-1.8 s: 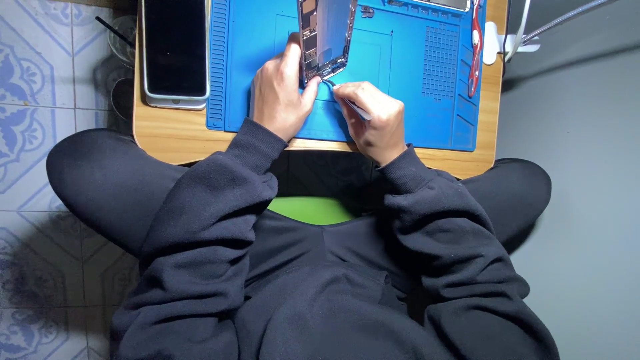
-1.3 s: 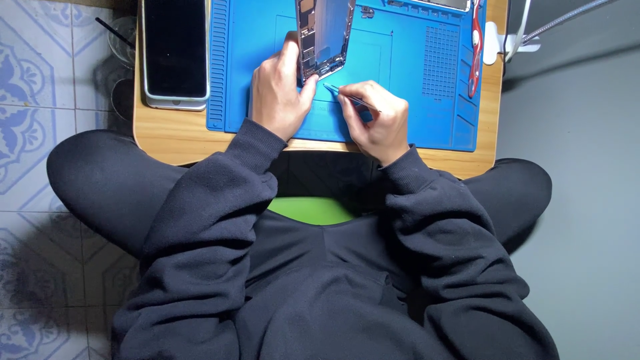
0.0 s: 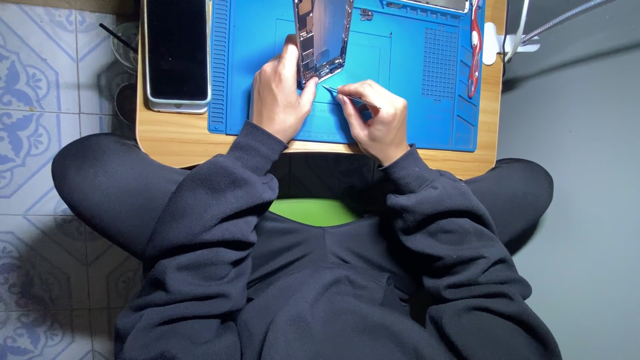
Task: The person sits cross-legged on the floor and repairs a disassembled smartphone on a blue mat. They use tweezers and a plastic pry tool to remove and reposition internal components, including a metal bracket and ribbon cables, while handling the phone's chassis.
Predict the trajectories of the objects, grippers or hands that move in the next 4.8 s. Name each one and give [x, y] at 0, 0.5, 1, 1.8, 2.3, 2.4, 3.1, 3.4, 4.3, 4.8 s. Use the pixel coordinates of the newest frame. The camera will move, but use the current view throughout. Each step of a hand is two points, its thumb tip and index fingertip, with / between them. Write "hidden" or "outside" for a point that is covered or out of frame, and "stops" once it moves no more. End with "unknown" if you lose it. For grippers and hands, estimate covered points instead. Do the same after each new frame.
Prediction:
curved metal tweezers: [353, 99] [352, 101] [350, 102] [353, 93] [355, 91] [354, 90] [357, 102] [355, 112] [358, 110] [357, 100]
right hand: [339, 96]/[338, 93] [339, 97]/[335, 93] [336, 97]/[334, 95] [340, 90]/[340, 86] [342, 89]/[342, 85] [342, 87]/[341, 83] [344, 98]/[345, 96] [342, 109]/[341, 105] [342, 107]/[343, 104] [347, 99]/[346, 95]

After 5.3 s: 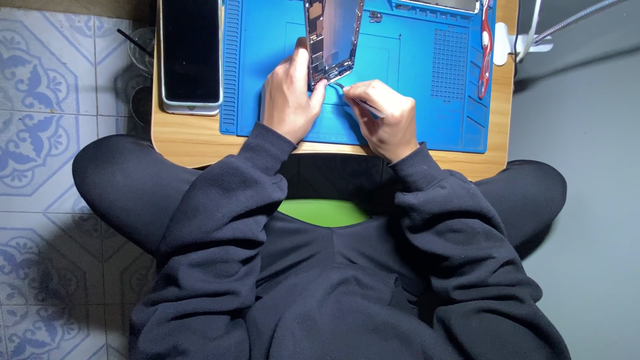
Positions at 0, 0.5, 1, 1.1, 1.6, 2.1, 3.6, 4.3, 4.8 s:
curved metal tweezers: [360, 102] [360, 104] [360, 102] [361, 102] [362, 102] [477, 55] hidden [462, 56] [462, 56]
small blue screwdriver: hidden hidden hidden hidden hidden hidden outside outside [407, 71]
left hand: [322, 79]/[309, 67] [322, 78]/[309, 62] [321, 78]/[308, 73] [322, 78]/[309, 70] [322, 79]/[309, 69] [322, 78]/[311, 62] [323, 84]/[313, 76] [324, 85]/[313, 83] [323, 84]/[308, 84]
right hand: [347, 98]/[345, 95] [346, 98]/[344, 96] [346, 98]/[344, 94] [346, 98]/[344, 94] [347, 98]/[345, 94] [482, 51]/[473, 37] outside outside [402, 73]/[414, 63]

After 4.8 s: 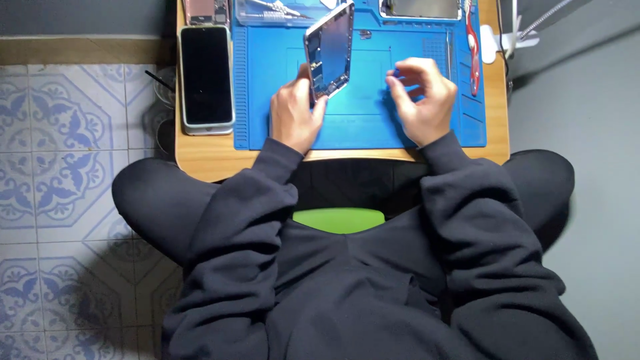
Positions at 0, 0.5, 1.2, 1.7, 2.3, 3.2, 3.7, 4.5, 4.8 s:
small blue screwdriver: [396, 74] [389, 75] [392, 77] [389, 78] [378, 78] [358, 74] [356, 76] stops
right hand: [392, 76]/[402, 67] [384, 89]/[395, 61] [387, 89]/[399, 64] [385, 89]/[396, 61] [366, 86]/[389, 66] [351, 89]/[369, 64] [351, 88]/[363, 64] [342, 91]/[366, 68] [340, 89]/[364, 69]

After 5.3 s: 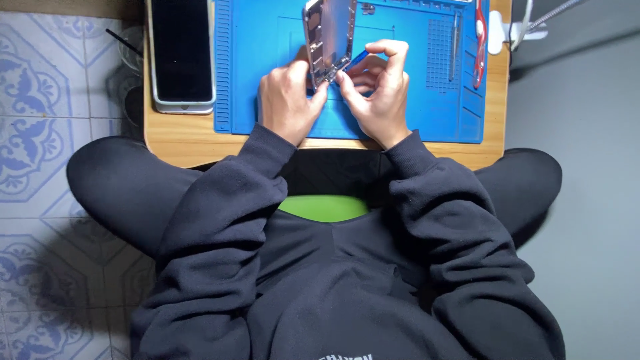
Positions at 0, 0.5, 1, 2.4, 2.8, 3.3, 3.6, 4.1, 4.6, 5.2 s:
open smartphone chassis: [329, 36] [327, 37] [323, 35] [315, 31] [315, 30] [309, 31] [295, 46] [295, 75] stops
small blue screwdriver: [354, 62] [354, 62] [367, 55] [367, 54] [367, 54] [380, 51] [384, 51] [382, 50] [404, 50] [397, 51]
left hand: [325, 81]/[304, 88] [324, 81]/[304, 82] [327, 86]/[292, 19] [335, 82]/[329, 77] [334, 83]/[328, 78] [331, 87]/[328, 68] [327, 99]/[321, 81] [329, 117]/[323, 92] [305, 61]/[305, 61] [347, 74]/[343, 71]
right hand: [338, 76]/[367, 54] [338, 75]/[367, 53] [347, 67]/[381, 47] [343, 68]/[380, 44] [343, 68]/[379, 44] [359, 61]/[397, 41] [363, 59]/[400, 40] [363, 59]/[400, 39] [383, 54]/[423, 42] [376, 56]/[416, 42]

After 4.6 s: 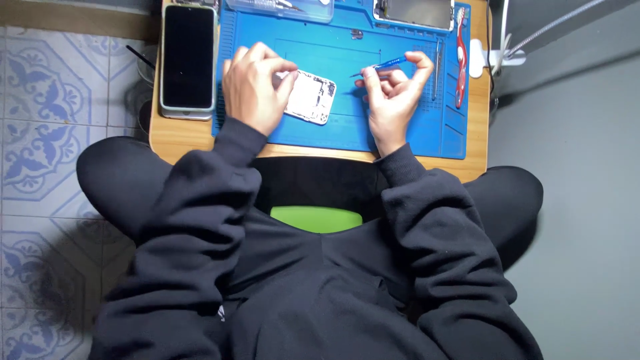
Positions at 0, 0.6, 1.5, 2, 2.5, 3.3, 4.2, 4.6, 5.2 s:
curved metal tweezers: [437, 70] [437, 70] [437, 70] [437, 70] [437, 70] [437, 70] [383, 55] [352, 47] [332, 22]
small blue screwdriver: [383, 66] [376, 67] [356, 53] [372, 55] outside outside stops
left hand: [295, 74]/[295, 75] [333, 87]/[329, 84] [334, 76]/[321, 52] [334, 74]/[329, 50] [330, 105]/[318, 70] [325, 129]/[314, 79] [335, 113]/[321, 72] [334, 112]/[319, 71] [333, 113]/[316, 65]
right hand: [365, 70]/[400, 60] [358, 71]/[392, 59] [348, 49]/[348, 51] [362, 45]/[360, 47] outside outside [431, 43]/[425, 44] [358, 47]/[370, 30] [324, 20]/[330, 22]

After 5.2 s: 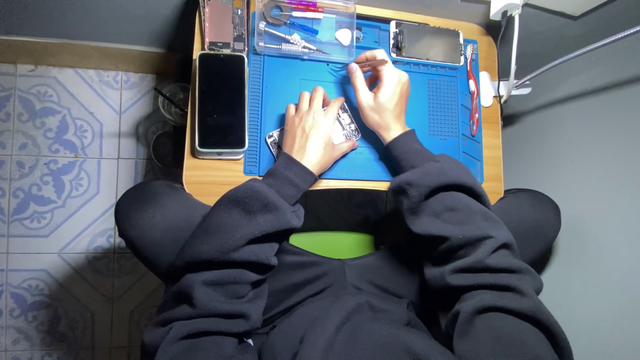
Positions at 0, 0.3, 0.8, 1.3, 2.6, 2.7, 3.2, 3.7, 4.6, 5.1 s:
curved metal tweezers: [361, 65] [356, 56] [359, 60] [354, 59] [401, 87] [410, 99] [409, 113] [419, 126] [406, 132] [386, 133]
left hand: [357, 144]/[341, 101] [356, 142]/[340, 103] [357, 144]/[340, 104] [357, 144]/[340, 108] [361, 110]/[347, 87] [366, 112]/[359, 97] [368, 116]/[366, 114] [369, 118]/[375, 112] [365, 120]/[369, 111] [344, 145]/[345, 112]
right hand: [353, 63]/[358, 64] [346, 56]/[352, 58] [348, 57]/[354, 62] [345, 58]/[350, 61] [392, 80]/[389, 87] [400, 91]/[398, 99] [400, 107]/[397, 113] [399, 120]/[400, 116] [390, 124]/[389, 127] [374, 125]/[374, 130]

